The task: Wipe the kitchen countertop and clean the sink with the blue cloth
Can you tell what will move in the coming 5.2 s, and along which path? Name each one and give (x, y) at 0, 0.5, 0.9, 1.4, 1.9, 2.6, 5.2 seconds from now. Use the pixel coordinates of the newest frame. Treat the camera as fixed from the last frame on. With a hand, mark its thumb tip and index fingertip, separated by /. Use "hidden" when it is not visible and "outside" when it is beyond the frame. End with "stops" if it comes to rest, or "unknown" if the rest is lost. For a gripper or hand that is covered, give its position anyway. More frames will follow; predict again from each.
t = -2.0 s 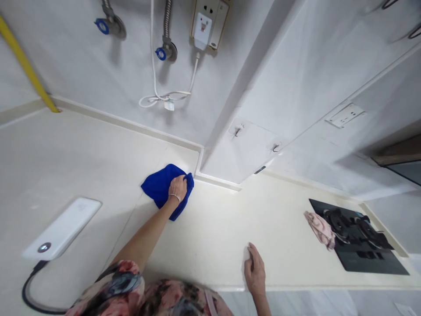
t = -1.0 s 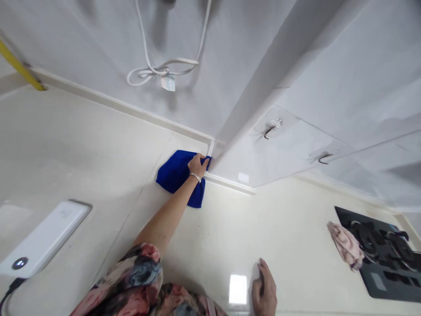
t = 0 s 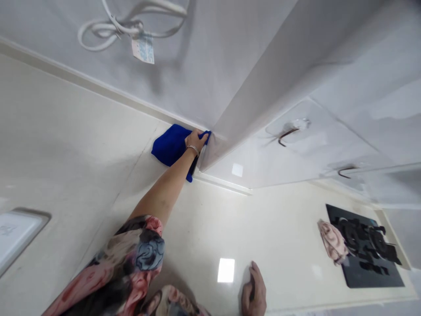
blue cloth: (177, 147) (167, 173) (166, 175) (175, 154) (172, 149) (157, 175) (69, 121)
left hand: (206, 136)/(203, 136) (196, 163)/(194, 165) (196, 161)/(194, 163) (204, 139)/(201, 141) (198, 144)/(199, 143) (187, 166)/(185, 157) (108, 104)/(101, 99)

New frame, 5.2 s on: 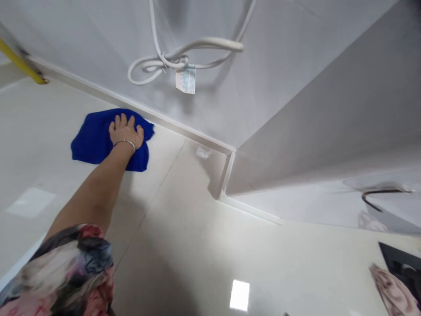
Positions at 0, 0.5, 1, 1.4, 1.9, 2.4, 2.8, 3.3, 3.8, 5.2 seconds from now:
blue cloth: (111, 138) (167, 158) (185, 195) (179, 201) (181, 197) (193, 201) (195, 204) (200, 193) (207, 170) (193, 193)
left hand: (143, 122)/(137, 117) (195, 157)/(194, 147) (210, 202)/(216, 189) (206, 198)/(212, 190) (199, 181)/(200, 171) (219, 188)/(222, 184) (223, 193)/(221, 184) (225, 177)/(225, 175) (231, 156)/(232, 154) (222, 186)/(218, 186)

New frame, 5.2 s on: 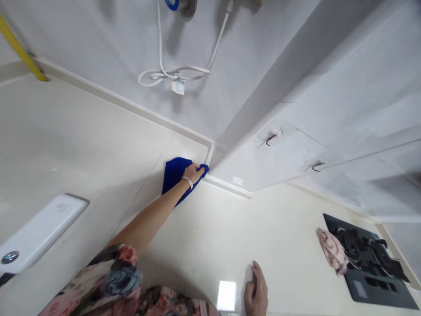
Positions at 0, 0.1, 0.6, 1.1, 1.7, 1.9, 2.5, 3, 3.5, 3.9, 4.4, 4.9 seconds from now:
blue cloth: (180, 176) (182, 177) (192, 163) (192, 160) (180, 183) (181, 182) (191, 163) (190, 161) (180, 181) (197, 212) (201, 219) (203, 223)
left hand: (204, 169)/(201, 171) (205, 167)/(202, 168) (212, 148)/(208, 150) (212, 148)/(209, 150) (202, 173)/(199, 175) (204, 169)/(201, 172) (211, 148)/(207, 151) (209, 151)/(205, 153) (202, 173)/(199, 173) (217, 234)/(219, 226) (194, 206)/(193, 199) (201, 204)/(202, 200)
right hand: (253, 283)/(254, 267) (253, 283)/(254, 267) (250, 284)/(256, 268) (254, 284)/(254, 271) (254, 283)/(253, 268) (254, 283)/(254, 269) (254, 285)/(254, 271) (254, 282)/(253, 268) (253, 281)/(253, 267) (252, 279)/(252, 265) (225, 220)/(230, 209) (230, 213)/(229, 210)

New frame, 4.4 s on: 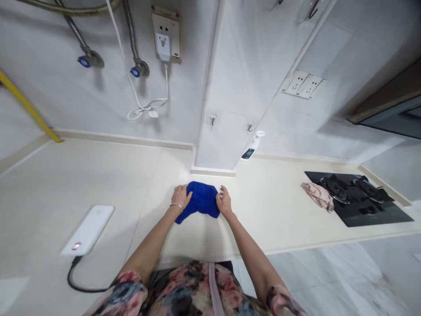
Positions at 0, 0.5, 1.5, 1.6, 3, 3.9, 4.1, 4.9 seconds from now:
blue cloth: (199, 200) (202, 202) (216, 183) (216, 182) (210, 181) (211, 183) (208, 183) (207, 184)
left hand: (191, 191)/(189, 188) (195, 188)/(195, 186) (208, 178)/(214, 172) (207, 178)/(214, 170) (205, 173)/(207, 169) (202, 172)/(207, 171) (197, 171)/(201, 170) (198, 177)/(198, 176)
right hand: (218, 195)/(220, 187) (221, 190)/(220, 188) (226, 176)/(227, 171) (226, 174)/(226, 171) (224, 175)/(219, 172) (220, 176)/(216, 174) (214, 175)/(210, 174) (209, 173)/(205, 171)

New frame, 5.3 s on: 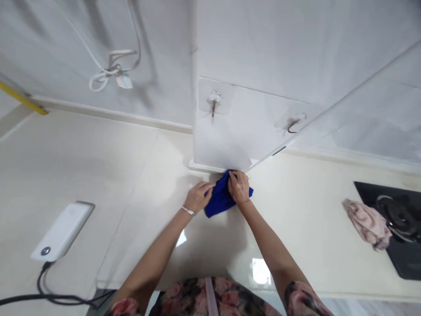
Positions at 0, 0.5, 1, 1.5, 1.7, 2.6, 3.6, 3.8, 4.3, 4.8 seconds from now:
blue cloth: (224, 194) (217, 190) (206, 189) (196, 190) (195, 196) (194, 195) (194, 195) (194, 195) (195, 194) (191, 168)
left hand: (208, 186)/(213, 184) (158, 166)/(149, 159) (158, 167)/(149, 158) (159, 168)/(149, 156) (159, 167)/(149, 156) (161, 169)/(150, 155) (162, 170)/(150, 155) (160, 168)/(151, 156) (160, 168)/(150, 155) (158, 165)/(149, 156)
right hand: (232, 177)/(228, 171) (216, 173)/(211, 170) (201, 171)/(197, 168) (191, 195)/(188, 195) (191, 193)/(191, 196) unknown

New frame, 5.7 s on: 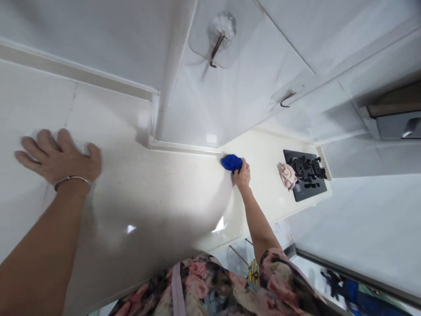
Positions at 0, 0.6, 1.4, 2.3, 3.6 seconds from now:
blue cloth: (232, 163) (215, 169) (225, 208) (187, 174) hidden
left hand: (94, 147)/(66, 132) (95, 148)/(63, 134) (98, 148)/(66, 131) (113, 157)/(89, 143) (97, 158)/(78, 143)
right hand: (238, 170)/(242, 159) (202, 172)/(210, 160) (225, 220)/(228, 205) (181, 176)/(186, 160) unknown

